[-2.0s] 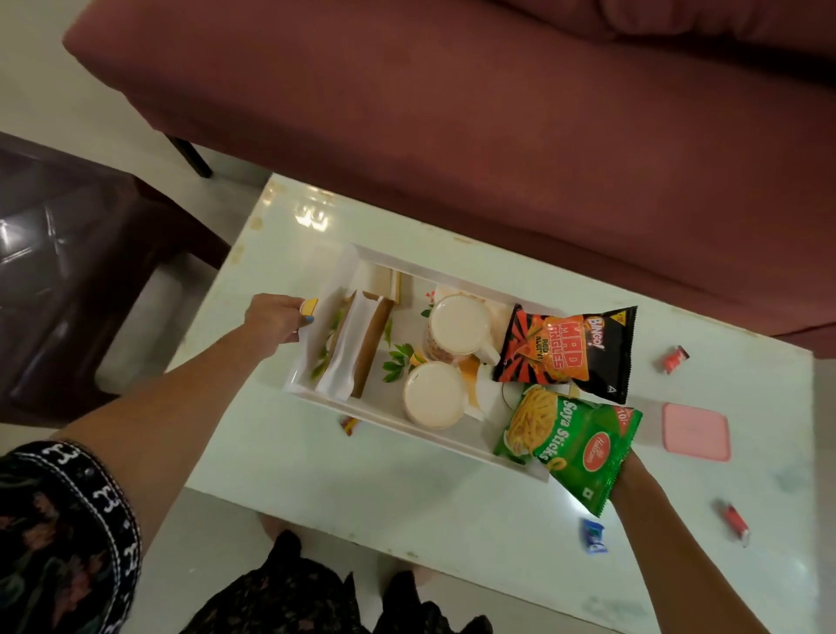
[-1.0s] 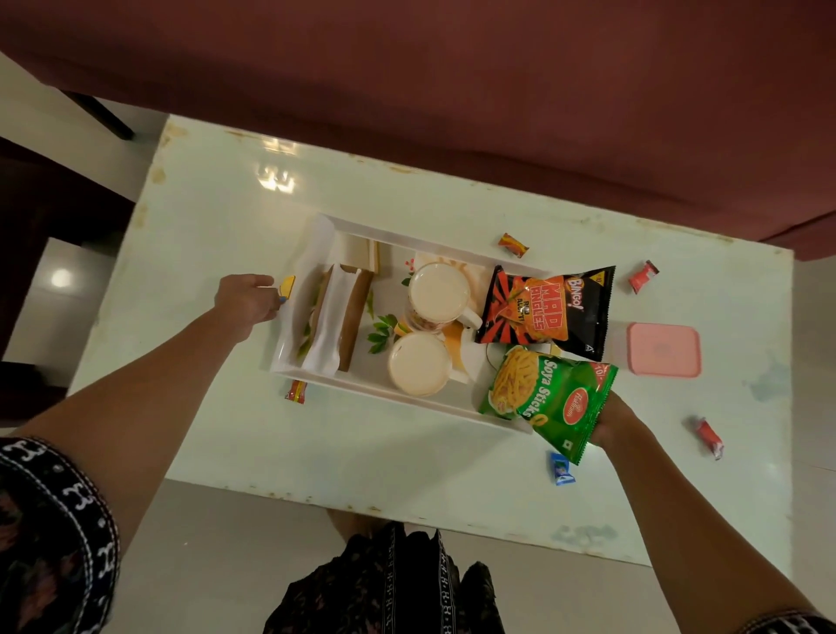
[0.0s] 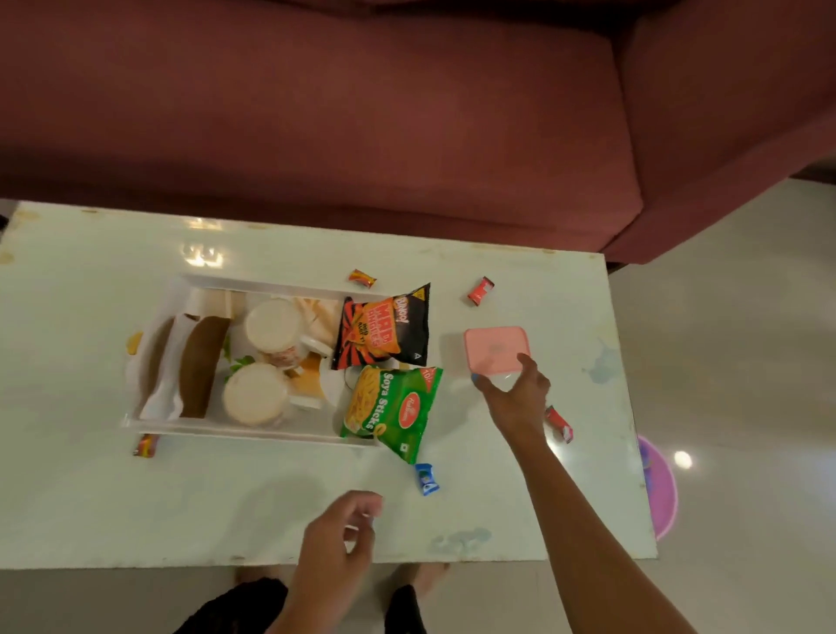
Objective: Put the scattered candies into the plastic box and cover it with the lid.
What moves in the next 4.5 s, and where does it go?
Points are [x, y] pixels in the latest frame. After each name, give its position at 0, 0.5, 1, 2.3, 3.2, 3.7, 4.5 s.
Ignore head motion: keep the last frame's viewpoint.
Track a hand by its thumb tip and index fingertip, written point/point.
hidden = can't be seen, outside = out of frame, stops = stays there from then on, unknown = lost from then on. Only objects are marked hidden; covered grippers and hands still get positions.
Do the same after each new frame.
pink lid: [496, 350] [497, 351] [497, 383] [579, 349] stops
clear plastic box: [496, 373] [496, 365] [485, 391] [483, 429] [493, 403] stops
blue wrapped candy: [427, 478] [427, 478] [427, 478] [427, 478] [436, 473] [459, 491] [499, 396]
red wrapped candy with white end: [559, 424] [559, 424] [559, 424] [559, 424] [557, 413] [492, 493] [497, 414]
left hand: [373, 523]/[398, 500] [472, 510]/[484, 498] [467, 418]/[466, 417] [462, 420]/[482, 434] [458, 468]/[437, 456] [466, 488]/[465, 480] [440, 512]/[438, 500]
right hand: [476, 369]/[521, 351] [458, 366]/[474, 352] [469, 403]/[508, 380] [561, 364]/[596, 354] [553, 418]/[552, 405] [496, 494]/[492, 484] [535, 421]/[530, 413]

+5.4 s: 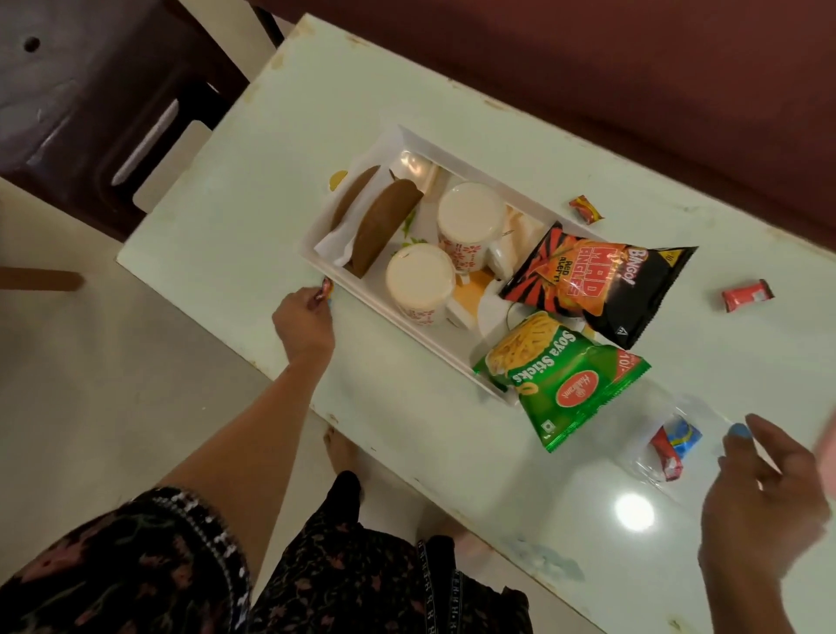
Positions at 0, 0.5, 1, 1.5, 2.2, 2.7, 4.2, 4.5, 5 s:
pink lid: [829, 454] [829, 454] [829, 454] [829, 454] [829, 454] [829, 454] [829, 454] outside [742, 460]
red wrapped candy: [747, 295] [747, 295] [749, 328] [762, 444] [689, 434] stops
orange wrapped candy: [324, 290] [478, 443] [658, 512] [728, 463] hidden hidden [681, 466] [681, 466] hidden
orange wrapped candy: [585, 209] [585, 209] [585, 209] [585, 209] [585, 209] [601, 212] [679, 439] [675, 447] [675, 447]
left hand: [325, 306]/[320, 296] [437, 466]/[450, 456] [595, 527]/[604, 522] [678, 464]/[680, 459] [702, 380]/[704, 364] [591, 188]/[621, 174] [669, 447]/[682, 428] [673, 449]/[672, 409] [639, 434]/[659, 414]
right hand: [747, 424]/[744, 417] [733, 334]/[763, 315] [753, 353]/[745, 327] [770, 439]/[782, 453] [754, 419]/[757, 398] [727, 382]/[735, 360] [803, 457]/outside [825, 446]/outside [716, 447]/[793, 464]

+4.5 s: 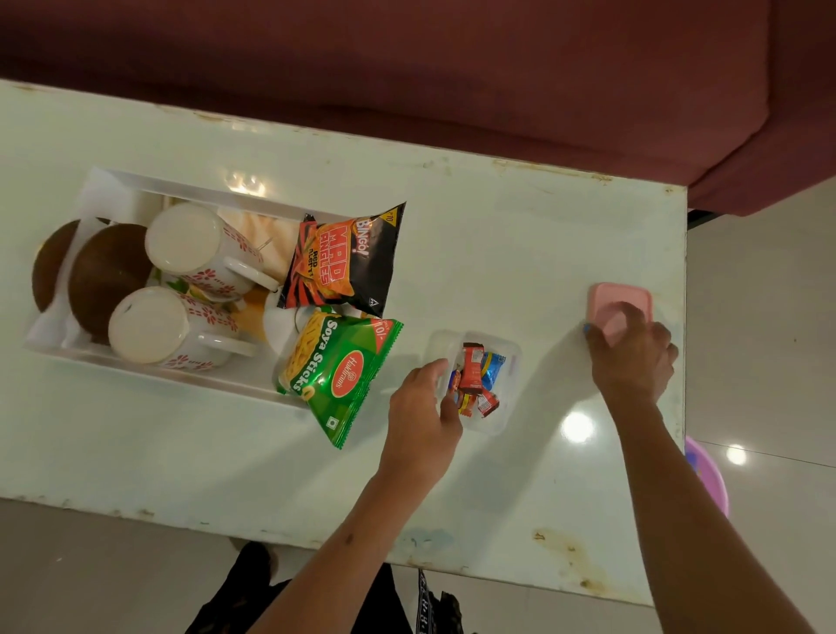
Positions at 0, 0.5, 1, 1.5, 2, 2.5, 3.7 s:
pink lid: [619, 320] [511, 373] [481, 374] [464, 427] [463, 431] [464, 432] [425, 344]
clear plastic box: [477, 382] [468, 373] [469, 389] [460, 434] [460, 439] [461, 440] [429, 353]
left hand: [455, 390]/[448, 353] [430, 389]/[445, 362] [448, 382]/[449, 367] [460, 474]/[427, 372] [451, 489]/[444, 368] [454, 480]/[442, 366] [295, 511]/[311, 499]
right hand: [582, 328]/[627, 309] [479, 374]/[549, 358] [460, 383]/[507, 364] [470, 467]/[493, 394] [472, 484]/[478, 376] [475, 481]/[481, 377] [442, 360]/[450, 347]

